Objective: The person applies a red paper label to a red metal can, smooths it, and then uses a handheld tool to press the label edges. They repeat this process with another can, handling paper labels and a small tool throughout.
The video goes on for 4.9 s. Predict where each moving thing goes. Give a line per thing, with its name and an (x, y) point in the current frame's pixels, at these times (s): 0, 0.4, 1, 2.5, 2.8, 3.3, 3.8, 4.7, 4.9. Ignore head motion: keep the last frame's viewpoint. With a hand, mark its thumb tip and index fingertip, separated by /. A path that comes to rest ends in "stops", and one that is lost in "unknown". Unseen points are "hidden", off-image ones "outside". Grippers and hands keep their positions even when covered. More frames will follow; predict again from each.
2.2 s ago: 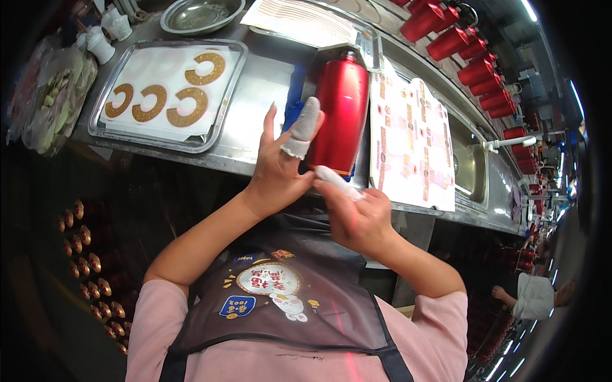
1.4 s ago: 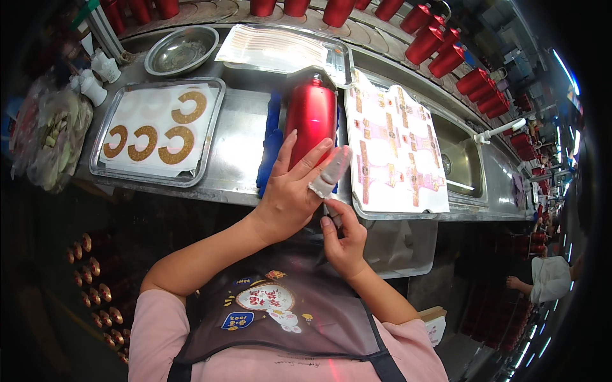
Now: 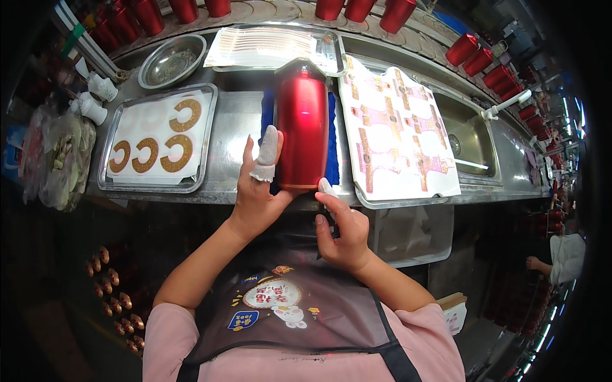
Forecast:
gold-lettered decal label: hidden hidden hidden hidden (471, 135) (387, 89) (327, 26) (331, 76) (316, 121)
dark blue scraper card: (330, 220) (410, 186) (455, 164) (469, 167) (485, 153) (429, 121) (382, 76) (375, 136) (357, 189)
left hand: (304, 187)/(282, 133) (293, 184)/(283, 135) (291, 191)/(262, 141) (292, 198)/(251, 141) (292, 203)/(269, 147) (300, 196)/(275, 138) (258, 39)/(280, 59) (292, 72)/(268, 50) (282, 120)/(261, 95)
right hand: (322, 217)/(320, 195) (303, 220)/(289, 200) (456, 146)/(457, 148) (464, 146)/(466, 150) (480, 120)/(480, 121) (407, 70)/(407, 74) (360, 7)/(349, 14) (375, 68)/(363, 70) (357, 129)/(349, 130)

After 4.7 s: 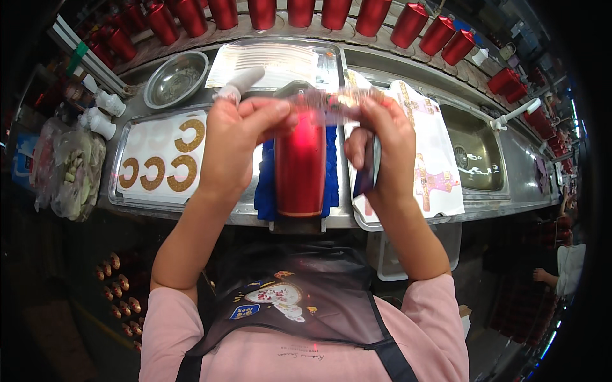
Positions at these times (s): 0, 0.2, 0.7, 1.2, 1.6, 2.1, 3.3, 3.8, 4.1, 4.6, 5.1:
gold-lettered decal label: (323, 105) (310, 149) (306, 165) stops
dark blue scraper card: (366, 167) (349, 216) (336, 242) (351, 233) (347, 226) (341, 216) (349, 215) stops
left hand: (282, 105)/(262, 77) (276, 150)/(258, 122) (267, 186)/(252, 157) (262, 181)/(243, 152) (301, 193)/(301, 145) (298, 194)/(288, 140) (296, 197)/(283, 136) (287, 202)/(262, 128) (295, 209)/(268, 130) (292, 199)/(260, 127) (296, 206)/(276, 132)
right hand: (367, 97)/(357, 97) (350, 158)/(343, 157) (332, 188)/(331, 191) (351, 186)/(352, 177) (301, 184)/(305, 134) (305, 189)/(309, 133) (315, 189)/(316, 134) (317, 212)/(321, 138) (313, 206)/(317, 134) (311, 204)/(315, 134) (313, 201)/(315, 135)

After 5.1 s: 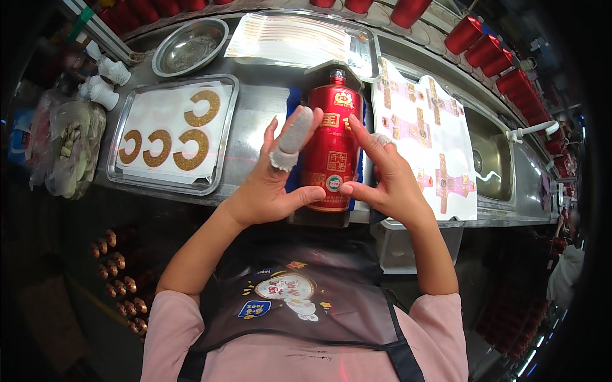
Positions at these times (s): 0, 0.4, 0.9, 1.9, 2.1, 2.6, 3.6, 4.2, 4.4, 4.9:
dark blue scraper card: (377, 215) (377, 214) (376, 214) (375, 219) (377, 217) (379, 216) (383, 201) (382, 198) (386, 200) (378, 215)
left hand: (322, 198)/(309, 114) (325, 199)/(321, 122) (324, 195)/(322, 121) (316, 181)/(298, 111) (317, 187)/(298, 111) unknown
right hand: (340, 193)/(349, 122) (338, 193)/(349, 125) (337, 189)/(346, 122) (335, 193)/(346, 123) (338, 194)/(350, 123) (339, 197)/(350, 124) (351, 193)/(376, 111) (349, 188)/(372, 108) (352, 185)/(378, 110) (343, 192)/(353, 128)

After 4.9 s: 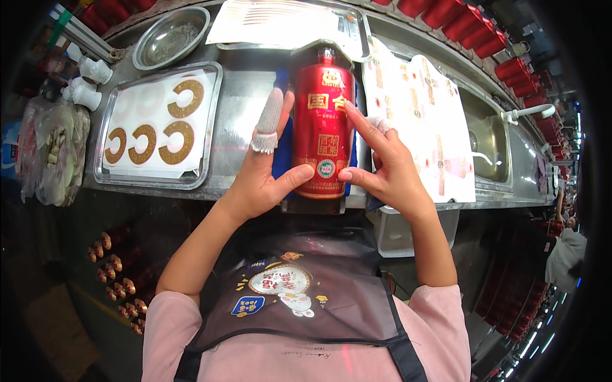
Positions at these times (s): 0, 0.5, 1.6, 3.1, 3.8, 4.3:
gold-lettered decal label: (328, 141) (328, 143) (328, 141) (326, 143) (319, 141) (318, 133)
dark blue scraper card: (375, 200) (369, 199) (375, 206) (388, 191) hidden hidden
left hand: (311, 170)/(285, 96) (320, 171)/(310, 106) (303, 162)/(289, 104) (313, 179)/(274, 101) (306, 170)/(294, 103) (304, 167)/(288, 94)
right hand: (337, 177)/(344, 109) (330, 173)/(339, 103) (341, 175)/(350, 109) (364, 152)/(378, 98) (327, 174)/(335, 111) (326, 165)/(331, 97)

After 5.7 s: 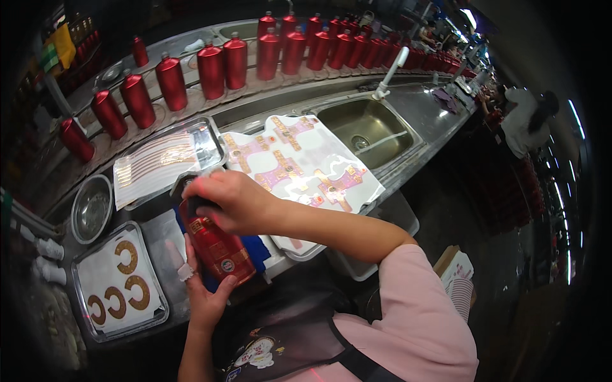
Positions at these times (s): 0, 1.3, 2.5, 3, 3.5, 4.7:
gold-lettered decal label: (215, 250) (220, 245) (206, 251) (203, 249) (232, 237) (232, 233)
dark blue scraper card: (198, 205) (215, 194) (249, 257) (261, 255) (244, 268) (254, 261)
left hand: (234, 280)/(185, 241) (192, 265)/(178, 241) (250, 281)/(192, 238) (244, 276)/(203, 236) (243, 272)/(206, 238) (243, 273)/(198, 249)
right hand: (207, 213)/(192, 196) (214, 202)/(212, 193) (249, 252)/(254, 239) (254, 251)/(259, 238) (243, 271)/(239, 264) (249, 260)/(244, 250)

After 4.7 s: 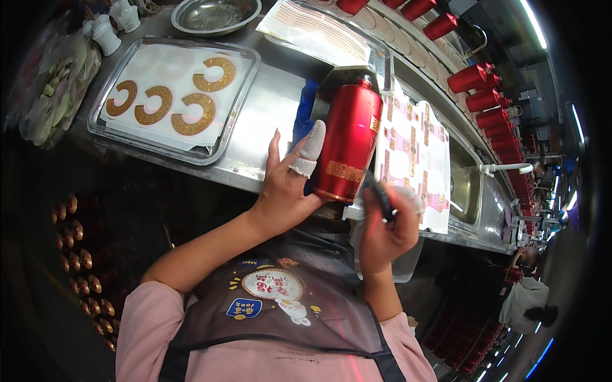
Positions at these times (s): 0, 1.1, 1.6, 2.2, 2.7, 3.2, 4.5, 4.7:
red metallic bottle: (349, 140) (347, 138) (345, 139) (336, 139) (343, 140) (340, 139) (349, 139) (346, 139)
gold-lettered decal label: (366, 153) (361, 156) (351, 155) (323, 146) (325, 145) (318, 141) (345, 150) (344, 149)
dark blue scraper card: (378, 195) (339, 215) (359, 194) (373, 139) (348, 209) (346, 210) (382, 174) (377, 190)
left hand: (329, 191)/(326, 135) (325, 204)/(325, 135) (325, 205)/(323, 130) (311, 197)/(312, 132) (330, 204)/(333, 130) (315, 190)/(324, 120) (330, 217)/(332, 173) (321, 211)/(322, 172)
right hand: (368, 189)/(385, 179) (340, 218)/(345, 210) (347, 184)/(356, 178) (369, 145)/(379, 140) (359, 193)/(363, 192) (345, 212)/(354, 207) (380, 162)/(385, 160) (374, 182)/(378, 182)

